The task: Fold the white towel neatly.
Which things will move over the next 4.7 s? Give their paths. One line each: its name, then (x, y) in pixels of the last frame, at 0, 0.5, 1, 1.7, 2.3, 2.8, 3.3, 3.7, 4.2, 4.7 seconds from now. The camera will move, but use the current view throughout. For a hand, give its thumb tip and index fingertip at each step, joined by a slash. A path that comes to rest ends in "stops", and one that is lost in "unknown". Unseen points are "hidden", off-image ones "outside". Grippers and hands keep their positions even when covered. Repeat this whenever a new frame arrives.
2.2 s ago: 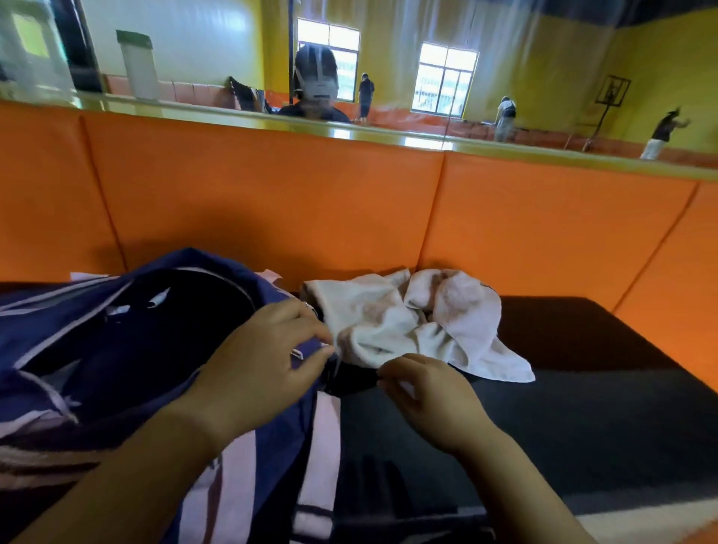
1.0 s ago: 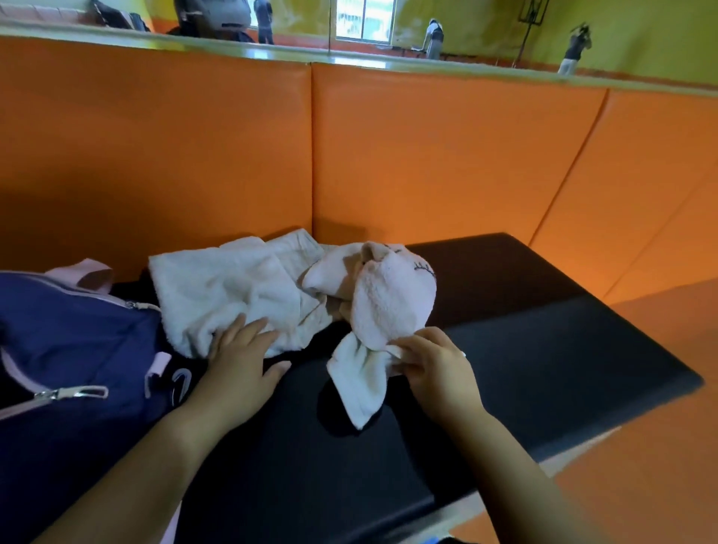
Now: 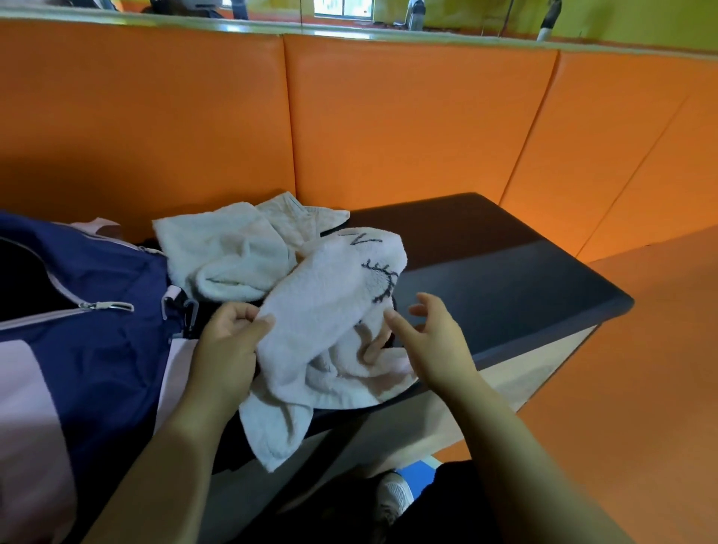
white towel with black embroidery: (328, 334) (282, 340) (323, 351) (337, 359) (336, 358) (372, 322) (310, 305) (262, 303) (255, 333) (227, 338)
left hand: (269, 317)/(266, 321) (177, 305)/(167, 285) (257, 322)/(248, 300) (286, 315)/(275, 312) (265, 278)/(265, 252) (145, 154)/(142, 133) outside outside outside outside
right hand: (386, 308)/(414, 289) (342, 291)/(351, 298) (406, 342)/(415, 341) (397, 304)/(421, 320) (445, 288)/(447, 290) (526, 138)/(545, 135) (553, 117)/(565, 116) (531, 134)/(539, 140) (516, 153)/(486, 135) (530, 213)/(490, 218)

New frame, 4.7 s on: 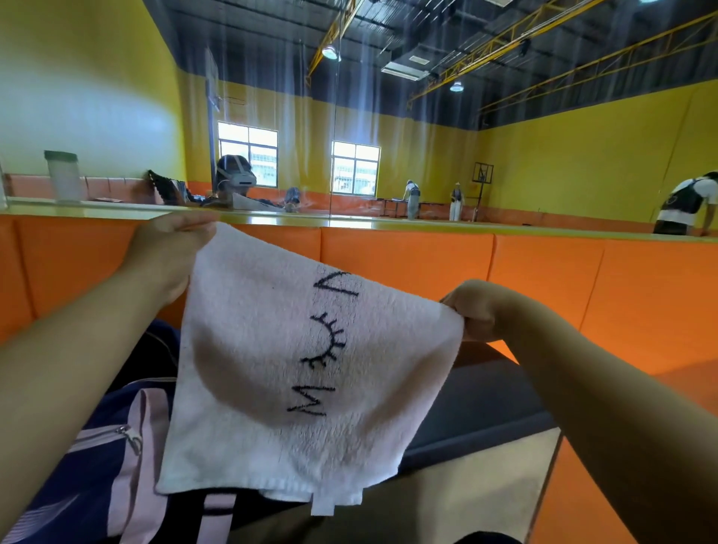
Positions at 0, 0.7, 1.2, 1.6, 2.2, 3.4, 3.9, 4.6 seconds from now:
white towel with black embroidery: (303, 370) (328, 343) (347, 362) (361, 343) (385, 346) (406, 402) (410, 413) (395, 409)
left hand: (217, 227)/(222, 214) (238, 234)/(235, 210) (246, 226)/(240, 206) (249, 223)/(243, 202) (277, 202)/(269, 192) (327, 426)/(331, 416) (326, 393)/(332, 386) (336, 362)/(332, 371)
right hand: (447, 321)/(430, 324) (454, 255)/(463, 237) (477, 238)/(474, 240) (486, 241)/(492, 237) (517, 223)/(529, 223) (523, 419)/(520, 417) (522, 394)/(520, 395) (467, 372)/(470, 380)

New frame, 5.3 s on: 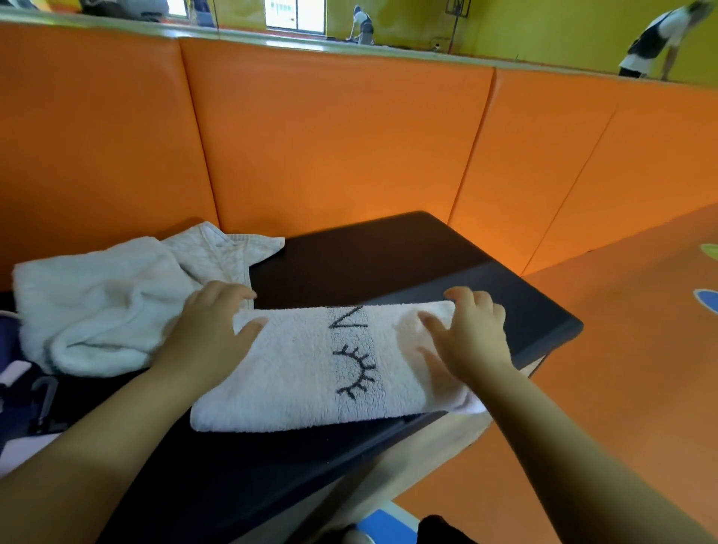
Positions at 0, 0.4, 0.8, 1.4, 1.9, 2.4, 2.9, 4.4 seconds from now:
white towel with black embroidery: (337, 368) (343, 369) (347, 358) (350, 365) (346, 381) (340, 375) (336, 374) (343, 354)
left hand: (264, 317)/(254, 296) (285, 362)/(299, 326) (305, 387)/(308, 344) (297, 436)/(308, 364) (311, 490)/(318, 396) (284, 439)/(301, 421) (301, 470)/(308, 403) (298, 353)/(331, 322)
right hand: (423, 309)/(448, 291) (394, 364)/(394, 326) (404, 320)/(407, 288) (375, 396)/(357, 365) (386, 479)/(360, 405) (380, 443)/(371, 420) (388, 376)/(376, 372) (350, 377)/(362, 319)

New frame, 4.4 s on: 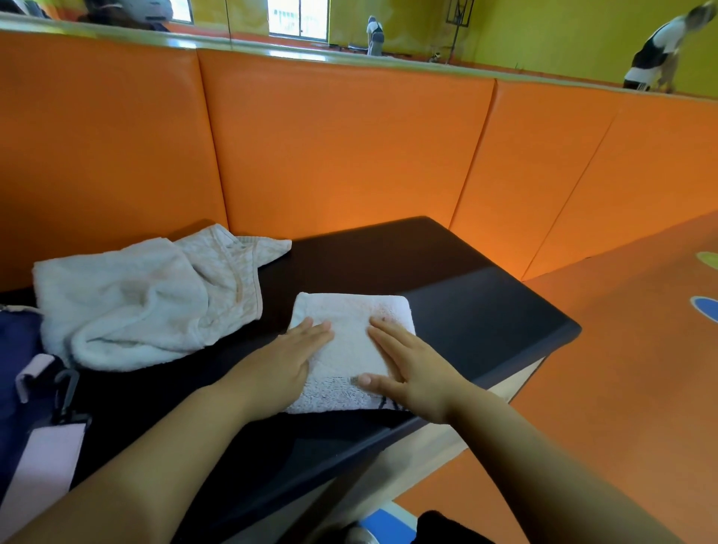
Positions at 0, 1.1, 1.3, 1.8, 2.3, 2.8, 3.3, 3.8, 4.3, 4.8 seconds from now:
white towel with black embroidery: (350, 352) (335, 402) (336, 384) (334, 377) (334, 406) (331, 434) (122, 488) outside hidden hidden
navy duffel bag with pink straps: (27, 409) (27, 409) (27, 409) (27, 409) (27, 409) (27, 409) (27, 409) (27, 409) outside outside
left hand: (306, 351)/(338, 322) (297, 421)/(290, 391) (297, 357)/(291, 367) (300, 344)/(285, 343) (298, 409)/(287, 383) (294, 474)/(288, 402) (72, 537)/(69, 453) unknown
right hand: (357, 374)/(368, 319) (377, 398)/(384, 386) (369, 357)/(380, 361) (362, 350)/(377, 348) (370, 397)/(378, 368) (378, 462)/(381, 364) (257, 508)/(219, 363) outside outside outside

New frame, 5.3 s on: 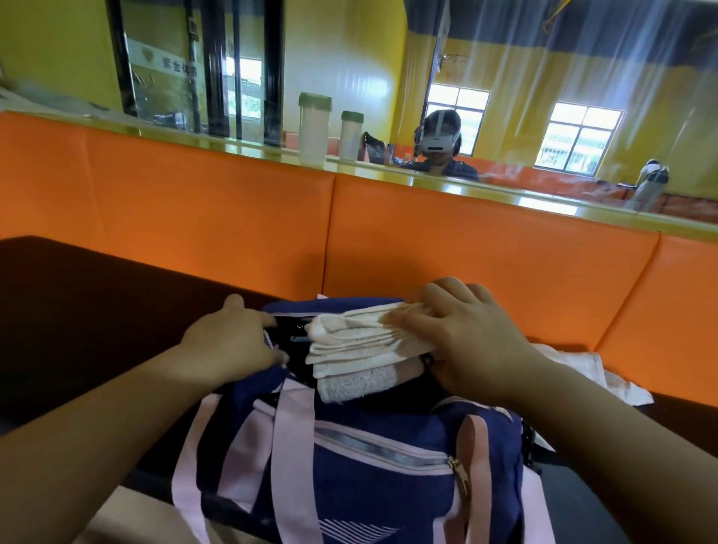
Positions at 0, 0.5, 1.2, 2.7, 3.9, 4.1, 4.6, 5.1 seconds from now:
white towel with black embroidery: (366, 351) (356, 338) (320, 371) (352, 384) hidden hidden hidden hidden
plain off-white towel: (589, 374) (589, 374) (589, 374) (589, 374) (683, 472) outside outside outside
navy duffel bag with pink straps: (365, 432) (366, 431) (351, 423) (425, 391) stops
left hand: (291, 353)/(278, 320) (261, 342)/(286, 311) (265, 361)/(301, 307) (559, 420)/(546, 415) (680, 513)/(668, 499) (709, 482)/(696, 510) (658, 479)/(689, 442) (685, 451)/(661, 459)
right hand: (428, 371)/(391, 322) (397, 320)/(363, 294) (321, 332)/(326, 327) (602, 438)/(595, 432) outside outside outside outside

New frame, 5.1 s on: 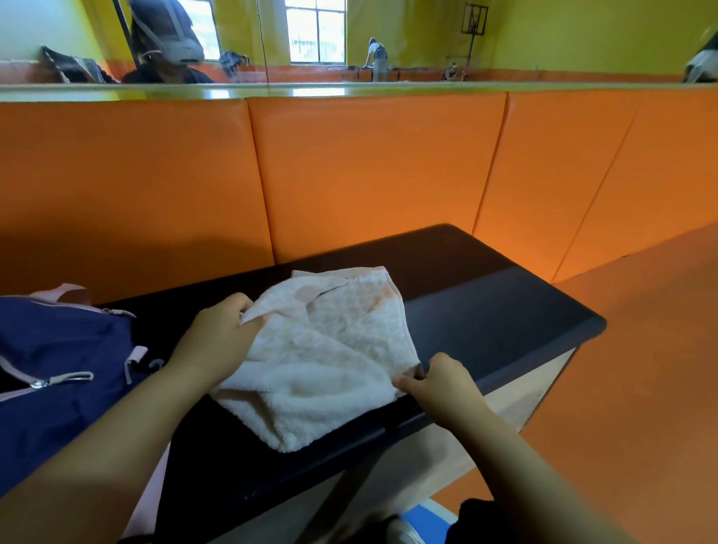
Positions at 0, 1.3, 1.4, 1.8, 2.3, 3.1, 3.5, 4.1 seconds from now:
plain off-white towel: (320, 353) (255, 338) (252, 342) (260, 322) (253, 326) (241, 280) (243, 326) (218, 280)
left hand: (268, 310)/(254, 326) (135, 226)/(126, 247) (147, 238)/(122, 229) (87, 246)/(72, 210) outside outside outside outside
right hand: (396, 375)/(427, 387) (380, 239)/(393, 256) (380, 230)/(393, 244) (422, 181)/(425, 167) (466, 72)/(470, 68) outside outside/(540, 23) outside/(546, 38)

